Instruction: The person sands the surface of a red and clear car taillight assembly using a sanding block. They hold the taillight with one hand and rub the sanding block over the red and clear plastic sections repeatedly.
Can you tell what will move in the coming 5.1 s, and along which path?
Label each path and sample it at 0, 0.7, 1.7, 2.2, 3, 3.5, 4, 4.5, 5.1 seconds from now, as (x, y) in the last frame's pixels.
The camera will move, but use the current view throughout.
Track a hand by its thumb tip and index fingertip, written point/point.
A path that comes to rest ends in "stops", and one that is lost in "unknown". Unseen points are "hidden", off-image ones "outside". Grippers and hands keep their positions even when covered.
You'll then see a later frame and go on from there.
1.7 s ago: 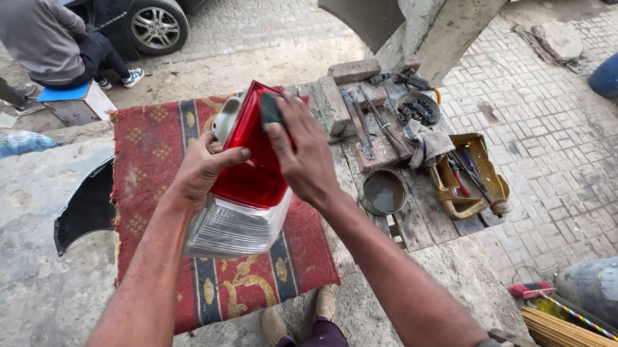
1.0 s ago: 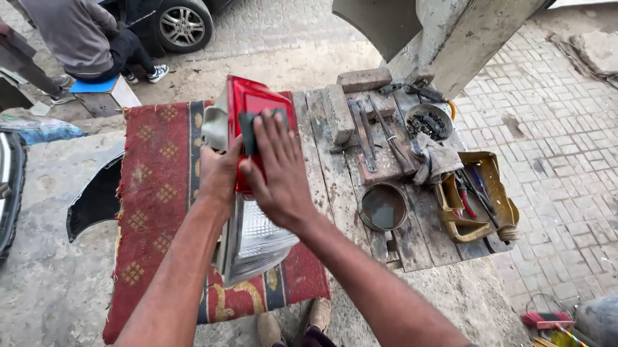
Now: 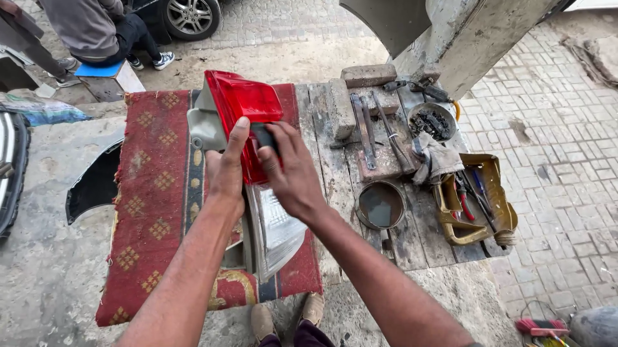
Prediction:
red and clear car taillight: (253, 177) (237, 163) (233, 157) (238, 147) (217, 145) (220, 142) (216, 148) (234, 146) (240, 150)
dark sanding block: (265, 139) (244, 172) (257, 206) (238, 167) (264, 204) (270, 187) (274, 196) (250, 176) (255, 189)
left hand: (248, 125)/(232, 136) (214, 106)/(224, 132) (199, 101)/(211, 119) (209, 94)/(216, 113) (177, 87)/(187, 115) (184, 92)/(188, 115) (174, 102)/(185, 128) (202, 92)/(206, 118) (212, 93)/(217, 116)
right hand: (259, 152)/(267, 125) (223, 203)/(247, 156) (246, 243)/(254, 198) (227, 204)/(239, 154) (240, 238)/(270, 191) (243, 209)/(277, 170) (256, 224)/(284, 185) (220, 219)/(258, 162) (236, 232)/(255, 178)

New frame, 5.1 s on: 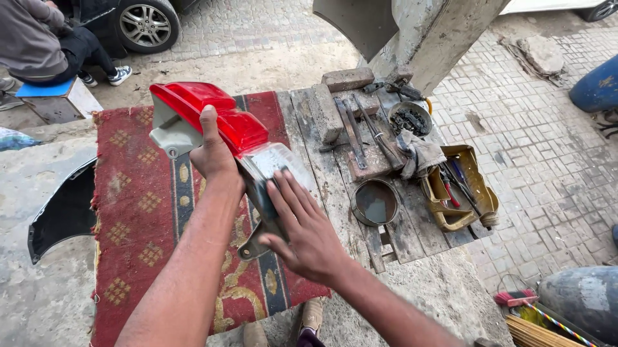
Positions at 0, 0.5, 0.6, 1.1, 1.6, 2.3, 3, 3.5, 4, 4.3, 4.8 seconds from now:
red and clear car taillight: (243, 158) (242, 154) (242, 153) (208, 164) (213, 165) (228, 164) (233, 168) (234, 161) (215, 153) (213, 159) (223, 160)
dark sanding block: (270, 196) (289, 204) (265, 183) (288, 194) (285, 201) (236, 182) (255, 181) (256, 175) (273, 202) (285, 204) (303, 184)
left hand: (215, 101)/(214, 125) (216, 105)/(224, 118) (216, 106)/(222, 118) (165, 119)/(172, 145) (171, 117)/(175, 142) (203, 106)/(211, 119) (212, 104)/(218, 120) (211, 105)/(214, 125) (179, 99)/(179, 130) (172, 105)/(174, 139) (186, 109)/(187, 136)
right hand: (257, 241)/(268, 185) (270, 245)/(290, 192) (249, 223)/(265, 169) (278, 208)/(289, 177) (259, 225)/(284, 183) (219, 238)/(235, 171) (226, 229)/(250, 171) (238, 228)/(250, 167) (254, 258)/(264, 194) (267, 246)/(280, 194) (308, 188)/(303, 177)

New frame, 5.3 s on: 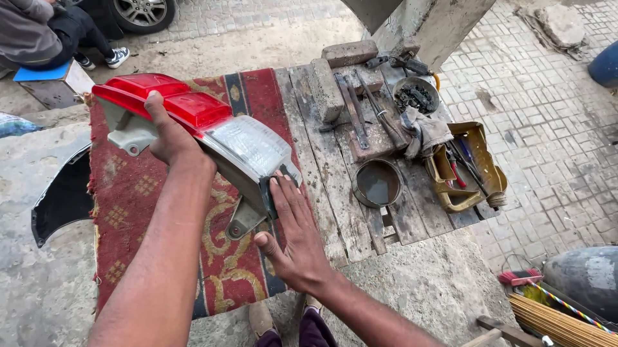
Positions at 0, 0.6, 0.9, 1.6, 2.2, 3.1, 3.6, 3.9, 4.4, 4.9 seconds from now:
red and clear car taillight: (206, 142) (212, 141) (221, 143) (219, 159) (234, 165) (228, 139) (233, 141) (233, 143) (228, 145) (237, 137)
dark sanding block: (271, 193) (268, 196) (255, 182) (253, 175) (285, 177) (248, 144) (263, 148) (260, 148) (246, 160) (246, 152)
left hand: (156, 84)/(164, 120) (166, 85)/(174, 111) (191, 78)/(195, 104) (205, 92)/(216, 101) (217, 100)/(231, 120) (212, 75)/(231, 98) (215, 78)/(227, 105) (218, 78)/(229, 106) (216, 71)/(227, 104) (232, 72)/(241, 103)
right hand: (255, 234)/(272, 179) (255, 242)/(264, 184) (244, 217)/(250, 164) (234, 211)/(250, 160) (272, 173)/(276, 157) (222, 172)/(252, 138) (257, 161)/(258, 133) (255, 161)/(258, 134) (228, 185)/(241, 143) (237, 172)/(237, 139)

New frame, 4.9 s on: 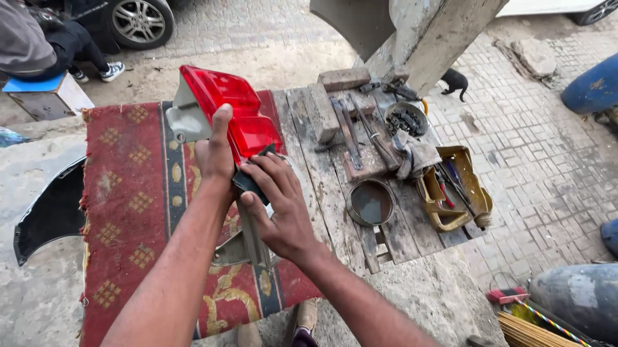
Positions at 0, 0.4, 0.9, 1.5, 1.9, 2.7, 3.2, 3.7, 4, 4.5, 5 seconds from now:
red and clear car taillight: (241, 160) (240, 154) (230, 161) (236, 153) (232, 154) (179, 184) (188, 177) (190, 180) (198, 172) (207, 182) (234, 183)
dark sanding block: (251, 175) (255, 166) (268, 197) (253, 164) (261, 185) (259, 212) (267, 198) (269, 206) (258, 208) (277, 197) (293, 189)
left hand: (242, 101)/(246, 127) (233, 100)/(228, 116) (211, 100)/(207, 119) (221, 108)/(225, 117) (211, 107)/(215, 117) (130, 122)/(144, 132) (142, 121)/(154, 136) (146, 125)/(157, 140) (157, 117)/(166, 130) (175, 122)/(187, 116) (211, 122)/(231, 131)
right hand: (243, 195)/(243, 163) (239, 206)/(247, 162) (251, 239)/(251, 197) (236, 195)/(243, 153) (240, 230)/(254, 177) (250, 248)/(256, 204) (255, 196)/(269, 169) (240, 248)/(265, 197) (219, 280)/(244, 202) (271, 185)/(257, 165) (309, 175)/(289, 172)

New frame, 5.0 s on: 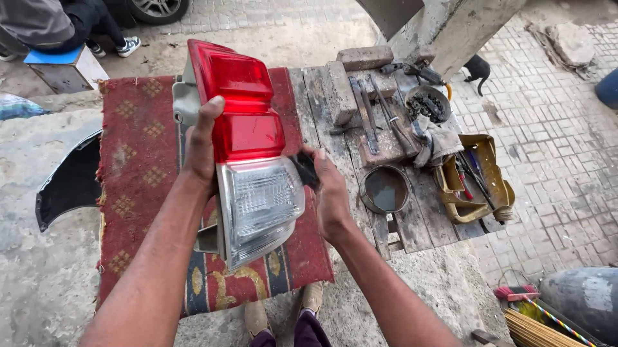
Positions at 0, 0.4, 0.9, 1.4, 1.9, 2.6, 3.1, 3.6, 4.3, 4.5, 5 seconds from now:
red and clear car taillight: (245, 159) (250, 162) (262, 165) (255, 164) (260, 167) (253, 166) (234, 190) (231, 195) (229, 199) (224, 198) (236, 189)
dark sanding block: (305, 169) (270, 116) (274, 123) (298, 166) (304, 173) (298, 175) (269, 171) (274, 190) (251, 165) (252, 172) hidden
left hand: (224, 92)/(243, 105) (239, 104)/(261, 118) (275, 102)/(268, 118) (239, 108)/(256, 121) (250, 105)/(253, 112) (236, 141)/(244, 135) (208, 185)/(215, 172) (188, 196)/(204, 183) (194, 146)/(198, 149) (182, 150)/(160, 145) (197, 134)/(210, 147)
right hand: (322, 154)/(301, 151) (263, 137)/(263, 108) (271, 143)/(269, 110) (293, 169)/(298, 150) (282, 178)/(302, 157) (293, 183)/(296, 166) (273, 176)/(274, 161) (270, 201)/(275, 181) (258, 172)/(258, 146) (260, 178)/(256, 154) (261, 169)/(267, 145)

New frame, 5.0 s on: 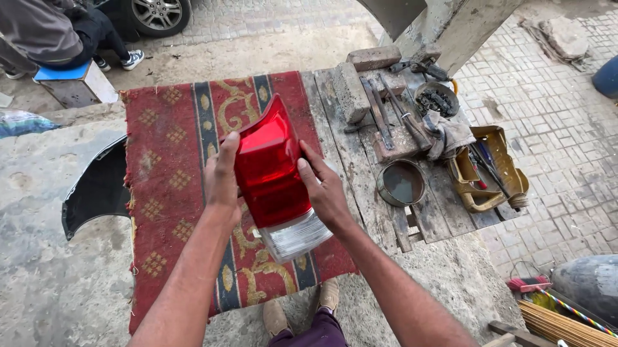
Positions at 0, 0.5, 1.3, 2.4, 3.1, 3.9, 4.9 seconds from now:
red and clear car taillight: (275, 183) (345, 156) (333, 142) (335, 155) (334, 144) (353, 143) (357, 146)
dark sanding block: hidden hidden hidden hidden (388, 109) (359, 97) (365, 97)
left hand: (243, 131)/(246, 145) (315, 76)/(294, 97) (294, 209)/(296, 202) (300, 86)/(302, 105) (300, 89)/(297, 101) (329, 87)/(324, 96) (351, 92)/(343, 96)
right hand: (299, 163)/(300, 141) (320, 111)/(372, 74) (317, 92)/(365, 69) (321, 108)/(349, 91) (392, 109)/(392, 86) (359, 59)/(362, 61) (367, 107)/(362, 86)

